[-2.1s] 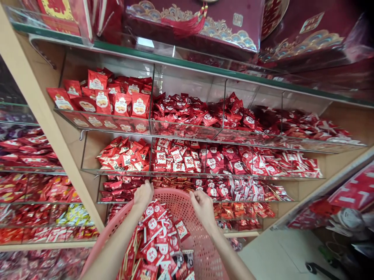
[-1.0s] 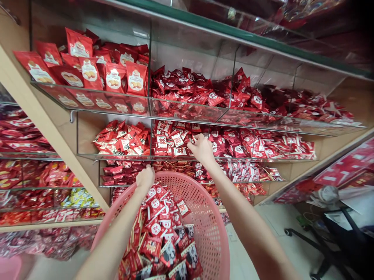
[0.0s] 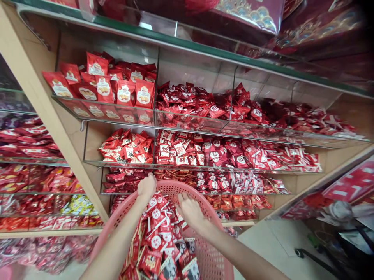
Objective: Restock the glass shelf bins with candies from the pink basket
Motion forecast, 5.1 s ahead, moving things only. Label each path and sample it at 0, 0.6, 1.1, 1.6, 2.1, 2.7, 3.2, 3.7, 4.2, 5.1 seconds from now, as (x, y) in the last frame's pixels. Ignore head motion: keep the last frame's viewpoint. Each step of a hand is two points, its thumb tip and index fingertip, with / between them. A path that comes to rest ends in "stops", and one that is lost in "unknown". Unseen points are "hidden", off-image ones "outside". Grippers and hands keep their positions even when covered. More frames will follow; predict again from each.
pink perforated basket: (162, 246) (163, 247) (161, 249) (162, 249) (163, 246) (163, 252) (163, 253) (164, 251) (163, 245) (163, 246)
small red and white candy packet: (192, 160) (188, 160) (184, 180) (176, 204) (177, 208) (177, 208) hidden hidden hidden hidden
small red and white candy packet: hidden hidden hidden (180, 148) (180, 148) (178, 148) (181, 201) (174, 206) stops
right hand: (180, 202)/(178, 199) (183, 166)/(182, 157) (184, 188)/(186, 175) (178, 209)/(178, 202) (183, 167)/(182, 167) (179, 151)/(183, 139) (181, 203)/(183, 190) (176, 209)/(176, 200) (192, 161)/(192, 158) (202, 153)/(197, 153)

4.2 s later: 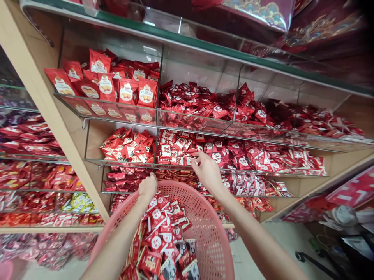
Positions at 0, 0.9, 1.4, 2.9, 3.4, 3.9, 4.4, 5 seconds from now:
pink perforated basket: (162, 246) (163, 246) (162, 252) (165, 253) (161, 256) (162, 258) (163, 252) (164, 248)
small red and white candy packet: hidden (202, 151) (197, 169) hidden hidden hidden hidden hidden
small red and white candy packet: hidden hidden (167, 151) (165, 149) (185, 171) (189, 230) stops
right hand: (194, 161)/(194, 158) (204, 153)/(199, 153) (206, 169)/(205, 172) (162, 151)/(170, 143) (180, 179)/(179, 165) (192, 233)/(185, 226) (184, 211)/(182, 204) (172, 154)/(167, 153)

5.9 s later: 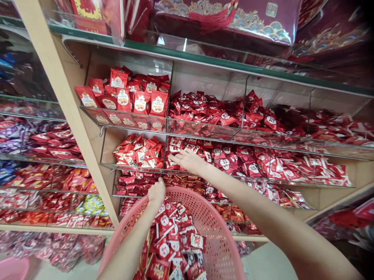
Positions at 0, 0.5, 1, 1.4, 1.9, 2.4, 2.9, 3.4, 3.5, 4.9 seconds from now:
pink perforated basket: (172, 252) (171, 253) (171, 253) (171, 256) (170, 258) (170, 258) (170, 263) (170, 258) (170, 258) (171, 255)
small red and white candy packet: hidden hidden (184, 165) (186, 166) (186, 167) (189, 169) (196, 229) hidden hidden hidden
right hand: (181, 161)/(170, 157) (181, 162)/(174, 159) (187, 166)/(185, 166) (190, 170)/(184, 167) (189, 171)/(185, 165) (191, 174)/(188, 167) (202, 233)/(194, 226) (199, 238)/(189, 225) (193, 223)/(189, 214) (176, 158)/(174, 154)

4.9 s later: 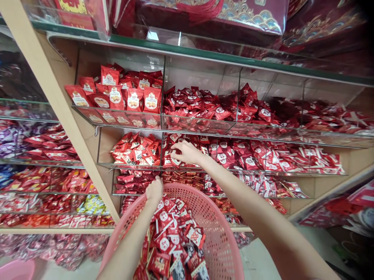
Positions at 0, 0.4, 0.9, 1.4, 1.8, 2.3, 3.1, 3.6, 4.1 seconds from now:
small red and white candy packet: (175, 152) (175, 152) (174, 152) (172, 147) (192, 164) (199, 217) (196, 222) (196, 222) hidden
small red and white candy packet: hidden hidden hidden hidden hidden hidden (184, 160) (184, 153) (196, 213)
left hand: (161, 178)/(159, 180) (163, 182)/(161, 186) (164, 181)/(162, 181) (165, 180)/(161, 172) stops
right hand: (173, 155)/(171, 151) (173, 154)/(171, 149) (172, 155)/(170, 149) (172, 150)/(172, 143) (186, 171)/(183, 159) (203, 223)/(197, 214) (180, 170)/(179, 163) (189, 154)/(187, 154) (201, 213)/(198, 218)

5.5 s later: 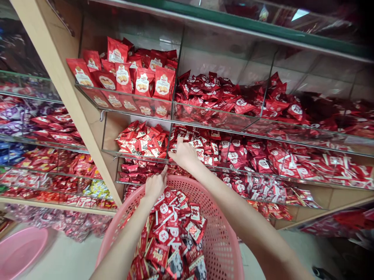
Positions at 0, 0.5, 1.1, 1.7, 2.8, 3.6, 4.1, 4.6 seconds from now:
pink perforated basket: (169, 241) (169, 244) (167, 247) (167, 239) (167, 234) (165, 239) (165, 240) (166, 236)
small red and white candy packet: (174, 147) (174, 149) (193, 212) (188, 207) (196, 213) hidden hidden hidden
small red and white candy packet: hidden hidden hidden (199, 154) (200, 154) (194, 198) (194, 205) (193, 206)
right hand: (171, 151)/(178, 143) (174, 154)/(176, 143) (193, 213)/(195, 209) (190, 205)/(192, 205) (200, 155)/(202, 149) (193, 201)/(193, 192) (196, 208)/(197, 200) (196, 198)/(198, 196)

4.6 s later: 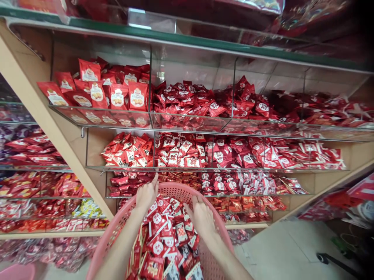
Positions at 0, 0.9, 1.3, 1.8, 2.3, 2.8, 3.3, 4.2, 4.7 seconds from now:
pink perforated basket: (161, 248) (163, 255) stops
small red and white candy packet: hidden (172, 156) (174, 156) (180, 201) (181, 214) (181, 221) (178, 221) stops
small red and white candy packet: hidden hidden hidden hidden (193, 161) (193, 161) (193, 161) (193, 162) (186, 182)
left hand: (158, 182)/(156, 173) (157, 182)/(157, 174) (158, 183)/(156, 173) (158, 183)/(156, 175) (158, 182)/(156, 186) stops
right hand: (188, 203)/(191, 200) (170, 159)/(175, 148) (175, 158)/(175, 151) (182, 203)/(182, 198) (180, 213)/(181, 212) (180, 216)/(179, 221) (187, 195)/(183, 196) (192, 164)/(189, 161) (186, 179)/(186, 182)

